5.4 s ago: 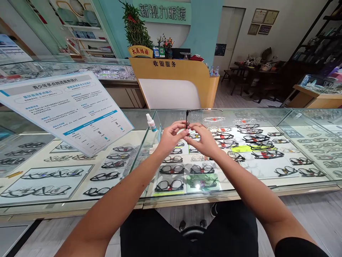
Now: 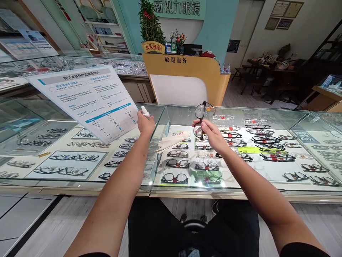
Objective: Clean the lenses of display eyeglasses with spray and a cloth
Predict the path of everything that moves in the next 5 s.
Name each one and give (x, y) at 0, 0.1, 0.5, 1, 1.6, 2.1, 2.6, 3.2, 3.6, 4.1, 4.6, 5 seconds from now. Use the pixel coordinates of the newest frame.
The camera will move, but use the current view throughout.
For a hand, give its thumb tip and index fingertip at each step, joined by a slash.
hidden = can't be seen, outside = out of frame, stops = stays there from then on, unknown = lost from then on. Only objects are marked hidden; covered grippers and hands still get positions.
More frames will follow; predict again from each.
black-framed eyeglasses: (201, 119) (201, 119) (203, 117) (203, 118) (203, 118) (203, 117) (204, 117) (208, 115) (203, 117) (200, 121) (200, 121) (196, 123)
beige cleaning cloth: (173, 141) (173, 141) (173, 141) (175, 140) (174, 125) (189, 120) (190, 128) (190, 139) (194, 153) (193, 154) (184, 124) (189, 113)
left hand: (153, 116)/(144, 110) (153, 115)/(141, 108) (167, 110)/(165, 107) (181, 138)/(178, 136) (176, 124)/(177, 123) (194, 125)/(186, 116) (192, 118)/(189, 117) (191, 127)/(190, 130) (197, 132)/(200, 130) (199, 144)/(196, 143) (184, 115)/(179, 115) (191, 112)/(185, 118)
right hand: (201, 122)/(194, 124) (201, 121)/(194, 124) (202, 119)/(195, 122) (202, 120)/(195, 123) (202, 120)/(195, 123) (204, 118)/(196, 122) (205, 119)/(196, 122) (211, 116)/(199, 118) (209, 119)/(196, 124) (206, 122)/(194, 129) (202, 121)/(192, 127) (195, 123)/(192, 132)

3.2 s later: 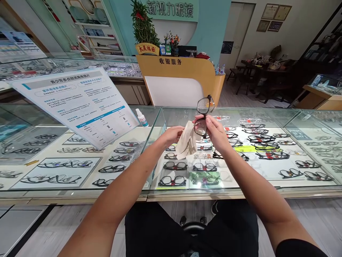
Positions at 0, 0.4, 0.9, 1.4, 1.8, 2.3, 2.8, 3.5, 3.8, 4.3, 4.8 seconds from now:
black-framed eyeglasses: (203, 116) (199, 119) (196, 123) (196, 123) (192, 125) (192, 127) (193, 128) (191, 129) stops
beige cleaning cloth: (186, 141) (191, 155) (189, 157) (179, 127) (184, 115) (187, 116) (188, 124) (186, 124) (185, 124) (185, 126) (183, 133)
left hand: (188, 129)/(187, 131) (194, 133)/(197, 131) (195, 146)/(193, 145) (179, 117)/(175, 117) (187, 114)/(180, 119) (189, 119)/(191, 111) (192, 120)/(187, 117) (192, 121)/(180, 113) (192, 120)/(185, 114) (191, 122)/(188, 120) (193, 125)/(188, 125)
right hand: (206, 117)/(195, 119) (204, 120)/(191, 125) (201, 124)/(190, 131) (197, 122)/(188, 128) (191, 125)/(188, 134) (189, 128)/(189, 137) (190, 129)/(191, 137) (191, 128)/(186, 136) (192, 127)/(187, 134) (192, 128)/(187, 136) (191, 127)/(187, 137)

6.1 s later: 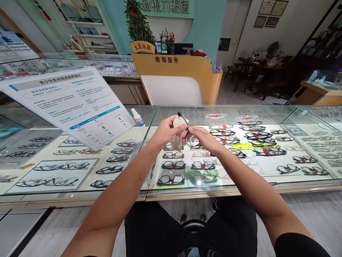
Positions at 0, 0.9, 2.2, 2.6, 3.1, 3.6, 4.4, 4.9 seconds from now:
black-framed eyeglasses: (186, 128) (184, 131) (185, 130) (187, 129) (185, 129) (187, 125) (188, 126) (200, 116)
left hand: (191, 128)/(183, 126) (183, 116)/(180, 127) (191, 124)/(183, 127) (183, 118)/(184, 127) (191, 121)/(186, 125) (171, 108)/(182, 110) (166, 112)/(175, 105) unknown
right hand: (186, 128)/(184, 139) (185, 129)/(184, 141) (186, 128)/(186, 141) (190, 127)/(189, 139) (187, 129)/(186, 140) (189, 124)/(184, 134) (190, 123)/(184, 132) (203, 111)/(195, 120)

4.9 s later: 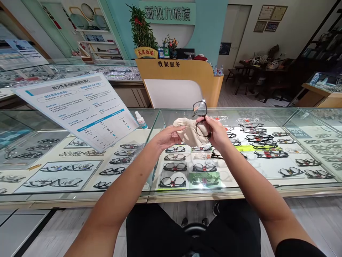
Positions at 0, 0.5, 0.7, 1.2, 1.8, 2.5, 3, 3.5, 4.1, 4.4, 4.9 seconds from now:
black-framed eyeglasses: (201, 119) (208, 115) (205, 117) (193, 125) (190, 130) (194, 127) (190, 130) (190, 130) (187, 133) (188, 132) (189, 129)
beige cleaning cloth: (186, 130) (192, 129) (187, 128) (179, 126) (179, 125) (183, 124) (183, 127) (185, 127) (183, 138) (184, 133) (185, 132)
right hand: (204, 114)/(197, 122) (212, 109)/(203, 115) (208, 111)/(201, 119) (193, 123)/(188, 133) (188, 127)/(185, 137) (193, 125)/(189, 134) (190, 128)/(186, 137) (189, 129)/(187, 140) (185, 135)/(187, 145) (187, 132)/(187, 141) (188, 130)/(190, 140)

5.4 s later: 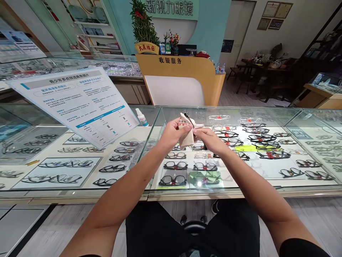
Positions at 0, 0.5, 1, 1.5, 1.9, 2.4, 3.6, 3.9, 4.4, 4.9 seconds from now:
black-framed eyeglasses: (192, 128) (193, 127) (203, 118) (196, 121) (195, 122) (197, 121) (199, 119) (199, 119) (200, 121) (190, 114)
beige cleaning cloth: (187, 131) (188, 128) (191, 135) (193, 138) (193, 139) (192, 137) (192, 138) (193, 135) (191, 138) (188, 133)
left hand: (196, 125)/(190, 126) (192, 123)/(191, 123) (192, 123)/(191, 131) (198, 126)/(194, 136) (200, 128)/(195, 133) (203, 137)/(196, 132) (198, 125)/(198, 131) (205, 136)/(199, 129) (196, 124)/(198, 127) (192, 119)/(186, 123)
right hand: (190, 130)/(191, 142) (194, 125)/(191, 136) (205, 115)/(195, 122) (199, 121)/(187, 124) (196, 123)/(190, 134) (198, 121)/(188, 130) (199, 119)/(190, 121) (200, 119)/(189, 119) (199, 120)/(190, 127) (203, 117)/(201, 124)

